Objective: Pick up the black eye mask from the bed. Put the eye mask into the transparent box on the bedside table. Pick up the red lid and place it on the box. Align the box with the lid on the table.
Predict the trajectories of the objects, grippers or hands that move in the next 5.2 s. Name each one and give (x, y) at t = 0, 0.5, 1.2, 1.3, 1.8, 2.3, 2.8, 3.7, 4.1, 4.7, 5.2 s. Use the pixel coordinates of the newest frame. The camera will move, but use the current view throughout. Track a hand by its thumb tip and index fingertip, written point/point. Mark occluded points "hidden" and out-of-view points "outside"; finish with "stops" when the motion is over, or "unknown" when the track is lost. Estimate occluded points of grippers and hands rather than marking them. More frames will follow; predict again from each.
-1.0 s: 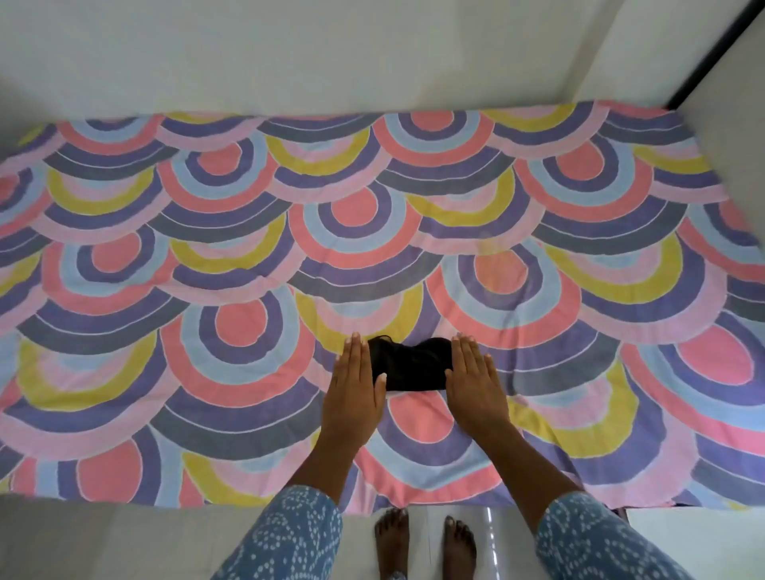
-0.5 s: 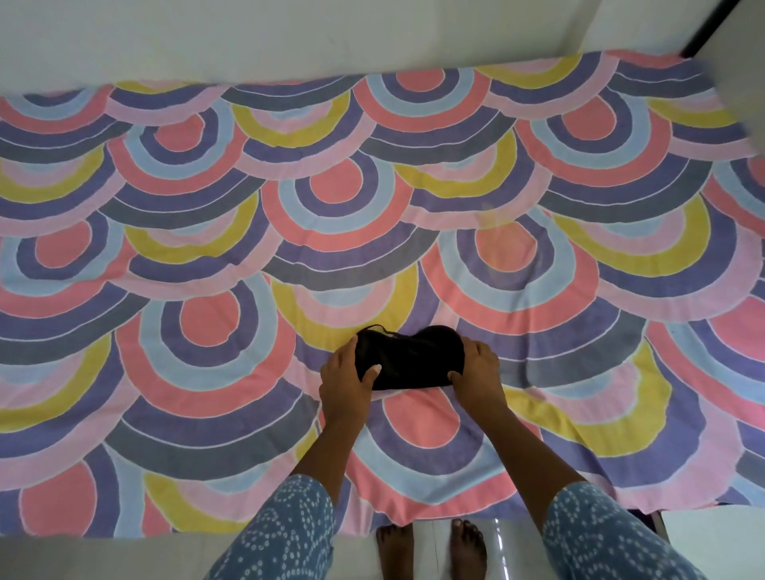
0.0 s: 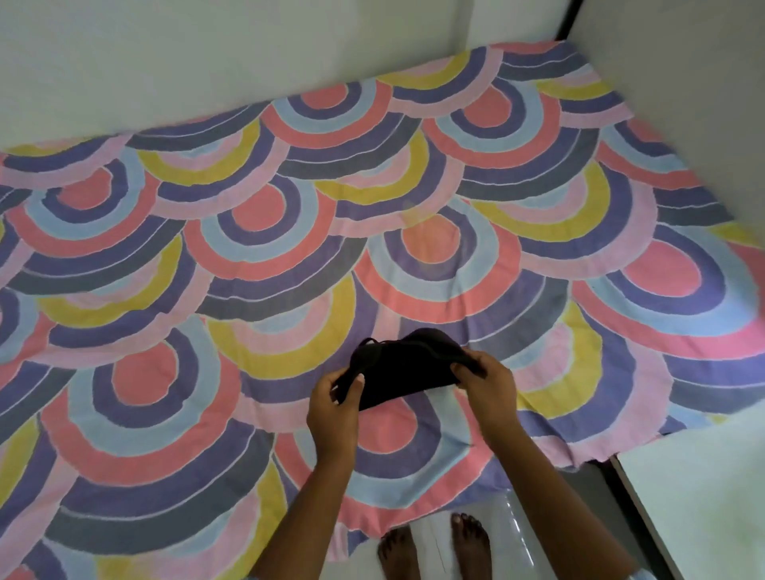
black eye mask: (406, 366) (729, 474) outside outside outside outside outside hidden hidden hidden hidden
left hand: (357, 377)/(350, 373) (665, 462)/(665, 460) outside outside outside outside outside outside outside outside outside
right hand: (458, 366)/(453, 357) outside outside outside outside outside outside outside outside outside outside

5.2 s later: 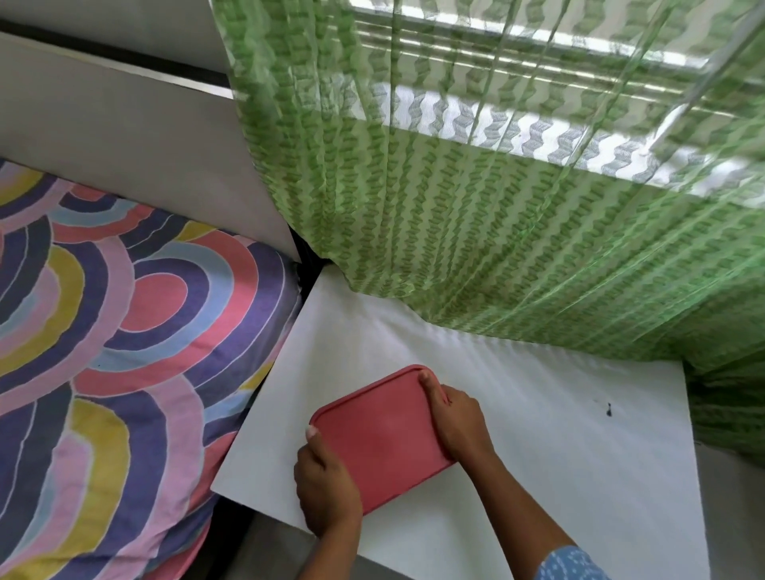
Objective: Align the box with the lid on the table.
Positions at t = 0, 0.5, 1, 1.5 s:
red lid: (382, 438) (416, 455) (470, 450) (468, 443)
transparent plastic box: (382, 445) (416, 461) (469, 456) (467, 447)
left hand: (304, 428)/(322, 438) (351, 405)/(362, 420) (417, 378)/(414, 412) (412, 376)/(408, 409)
right hand: (423, 369)/(435, 414) (487, 411)/(479, 465) (546, 432)/(513, 474) (542, 417)/(514, 453)

